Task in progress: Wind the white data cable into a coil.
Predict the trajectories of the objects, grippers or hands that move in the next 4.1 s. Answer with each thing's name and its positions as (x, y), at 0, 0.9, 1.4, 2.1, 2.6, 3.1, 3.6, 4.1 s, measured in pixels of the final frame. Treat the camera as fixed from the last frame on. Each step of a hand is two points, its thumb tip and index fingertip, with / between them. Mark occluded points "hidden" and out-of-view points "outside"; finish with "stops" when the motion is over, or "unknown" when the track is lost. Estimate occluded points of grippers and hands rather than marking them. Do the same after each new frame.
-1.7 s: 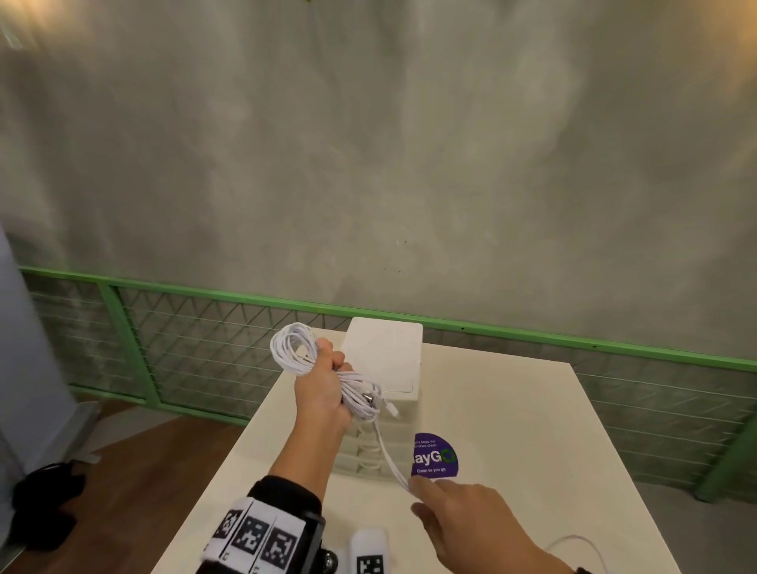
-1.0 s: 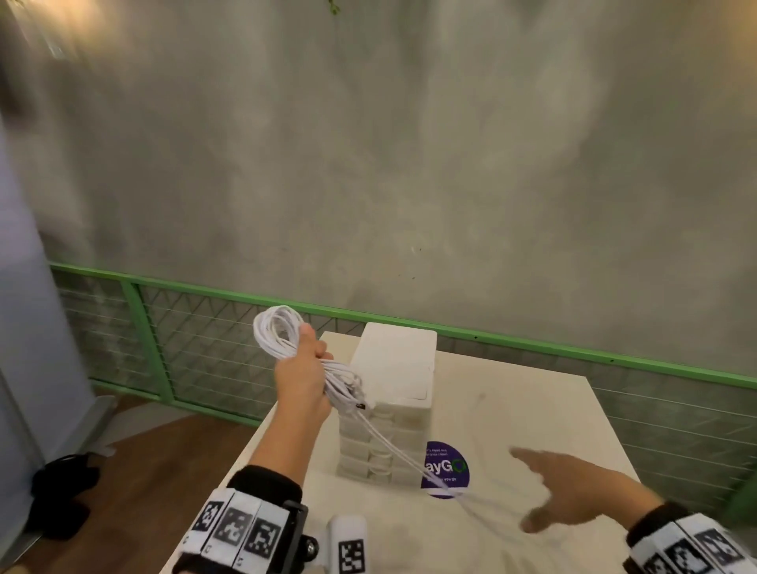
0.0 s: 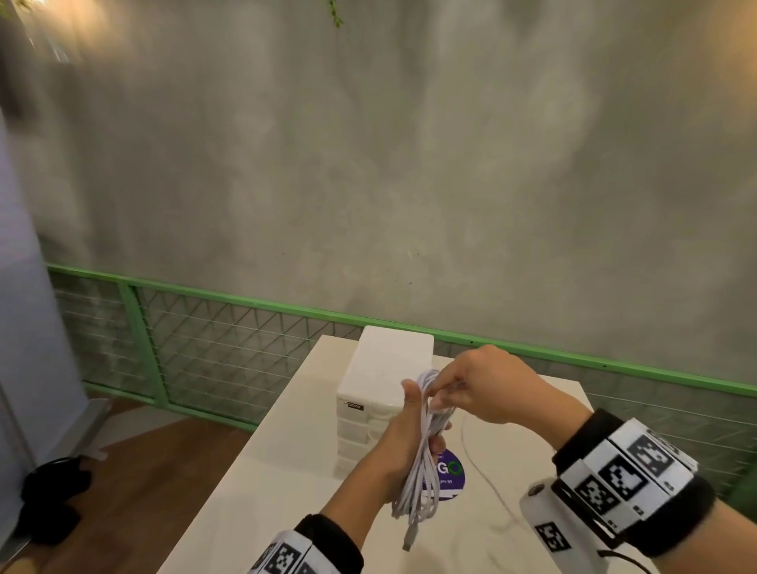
white data cable: (423, 447) (406, 451) (424, 467) (422, 472) (419, 460) (392, 420) (379, 411) (360, 387)
left hand: (415, 382)/(459, 409) (431, 444)/(441, 438) (449, 467)/(453, 468) (458, 475)/(473, 458) (450, 433)/(453, 444) (416, 394)/(422, 400) (394, 379)/(402, 386) (367, 354)/(385, 365)
right hand: (426, 394)/(419, 389) (461, 364)/(467, 393) (414, 377)/(463, 411) (405, 381)/(435, 406) (402, 356)/(431, 391) (421, 433)/(401, 401) (441, 430)/(416, 409) (422, 438)/(415, 460)

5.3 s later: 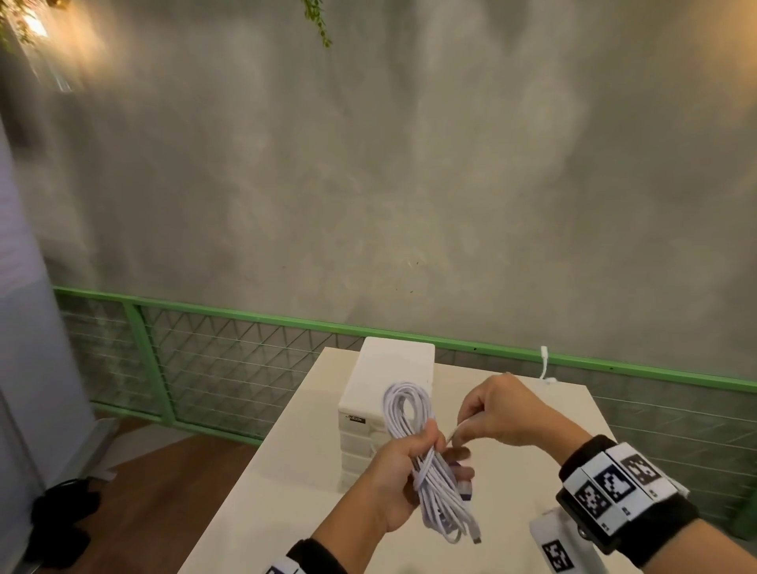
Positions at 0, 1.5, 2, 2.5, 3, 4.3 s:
white data cable: (428, 464) (432, 495) (459, 471) (462, 474) (454, 454) (442, 429)
left hand: (440, 425)/(444, 456) (461, 516)/(465, 484) (449, 458)/(455, 465) (450, 464)/(455, 463) (446, 456)/(451, 450) (463, 448)/(447, 424)
right hand: (447, 443)/(464, 436) (437, 461)/(433, 459) (465, 447)/(472, 452) (450, 448)/(458, 445) (435, 415)/(443, 418) (467, 431)/(475, 449)

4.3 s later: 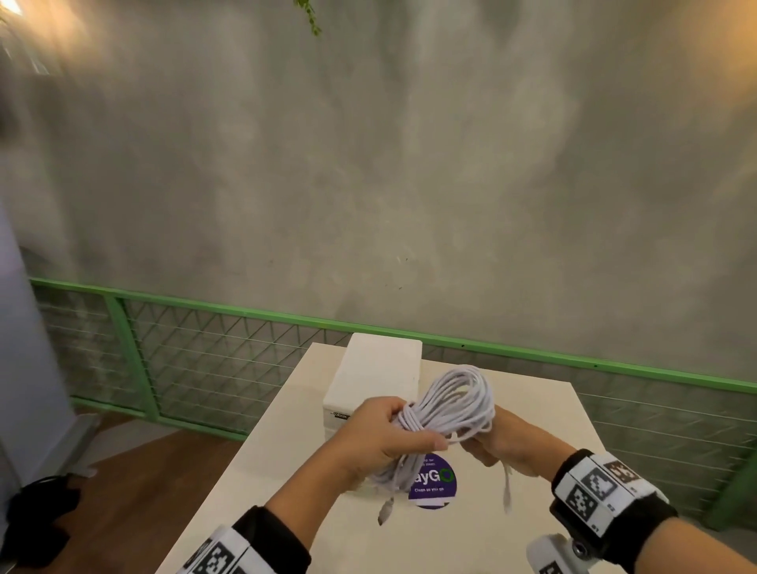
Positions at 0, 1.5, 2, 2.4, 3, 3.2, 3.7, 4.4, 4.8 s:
white data cable: (426, 426) (442, 466) (435, 419) (418, 411) (415, 418) (416, 417) (417, 422) (424, 436) (421, 443)
left hand: (446, 446)/(431, 422) (461, 483)/(441, 449) (438, 415)/(437, 385) (419, 399)/(417, 388) (422, 408)/(413, 397) (424, 408)/(420, 398) (426, 413)/(423, 402) (437, 424)/(432, 417) (434, 429)/(431, 424)
right hand: (451, 429)/(459, 446) (425, 427)/(438, 426) (440, 376)/(426, 390) (435, 406)/(433, 418) (439, 411)/(424, 411) (443, 405)/(428, 403) (437, 405)/(422, 403) (441, 415)/(427, 403) (438, 416)/(424, 408)

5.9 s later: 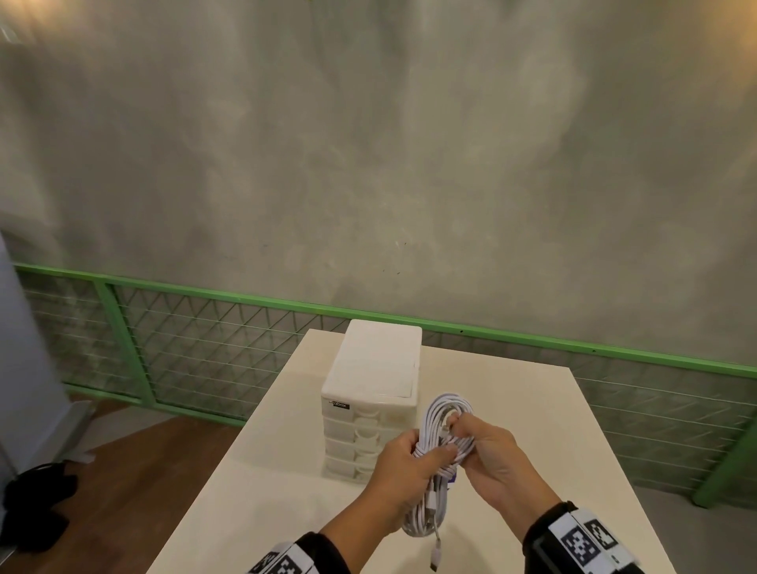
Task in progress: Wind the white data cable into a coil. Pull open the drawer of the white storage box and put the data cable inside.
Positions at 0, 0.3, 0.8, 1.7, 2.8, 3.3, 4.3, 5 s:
white data cable: (436, 465) (440, 472) (436, 480) outside outside outside stops
clear plastic drawer: (352, 471) (352, 471) (352, 471) (352, 471) (352, 471) (359, 473) (371, 478) (355, 517)
left hand: (453, 442)/(449, 439) (457, 449)/(455, 451) (454, 455)/(451, 455) outside outside (397, 438)/(398, 430) (350, 402)/(353, 387) (350, 398)/(353, 380)
right hand: (448, 437)/(440, 425) (451, 441)/(460, 418) (439, 446)/(437, 444) (469, 525)/(465, 526) (476, 549)/(488, 564) (451, 476)/(451, 477) (366, 495)/(363, 482) outside

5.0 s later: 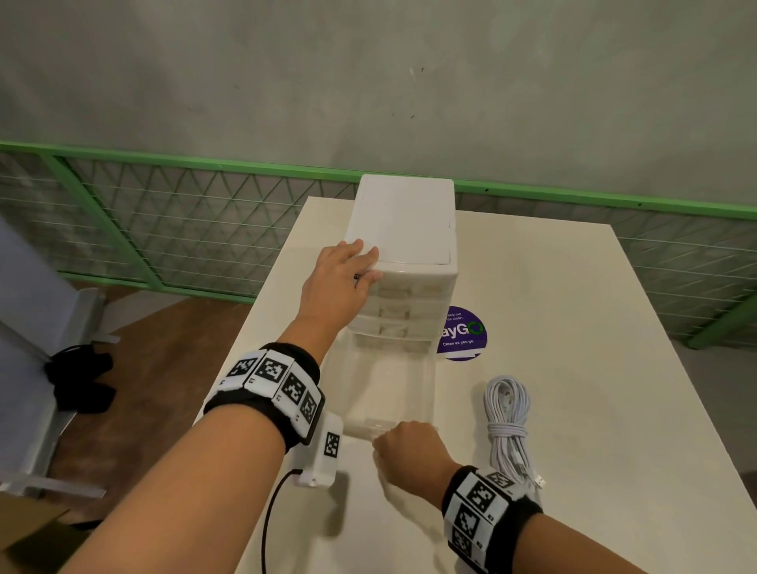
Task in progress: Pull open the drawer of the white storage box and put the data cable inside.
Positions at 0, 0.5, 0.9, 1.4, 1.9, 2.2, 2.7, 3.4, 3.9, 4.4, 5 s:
white data cable: (509, 433) (509, 433) (509, 433) (513, 429) (513, 390) (451, 370) (393, 382) (384, 384) (387, 384) (384, 381) (381, 377)
left hand: (375, 269)/(375, 249) (374, 267)/(375, 247) (455, 320)/(450, 301) (517, 430)/(501, 420) (515, 397)/(502, 387) (452, 373)/(448, 364) (389, 377)/(395, 383) (386, 409)/(380, 368) (400, 253)/(397, 213) (386, 283)/(397, 232) (389, 276)/(398, 230)
right hand: (387, 443)/(395, 456) (400, 478)/(396, 461) (511, 404)/(555, 395) (511, 412)/(506, 413) (520, 364)/(507, 368) (460, 342)/(449, 349) (399, 358)/(393, 370) (396, 358)/(382, 362) (401, 350)/(398, 363) (375, 364)/(393, 340) (375, 372)/(366, 334)

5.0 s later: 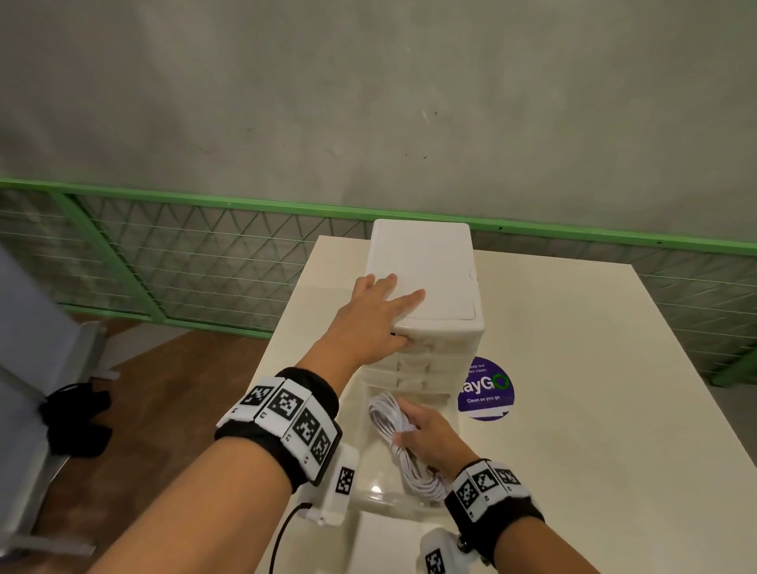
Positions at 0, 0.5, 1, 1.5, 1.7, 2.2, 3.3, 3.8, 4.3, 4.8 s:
white data cable: (403, 444) (402, 440) (403, 435) (410, 438) (409, 438) (412, 438) (410, 431) (401, 419) (418, 425) (418, 425)
clear plastic drawer: (397, 451) (397, 451) (397, 451) (397, 451) (397, 451) (405, 450) (403, 440) (403, 440) (403, 440) (413, 430)
right hand: (398, 440)/(385, 394) (398, 428)/(409, 390) (399, 449)/(407, 440) (426, 455)/(408, 417) (433, 473)/(415, 438) (429, 529)/(471, 415) (421, 488)/(416, 400) (402, 476)/(401, 400) (410, 510)/(454, 391) (438, 477)/(453, 386)

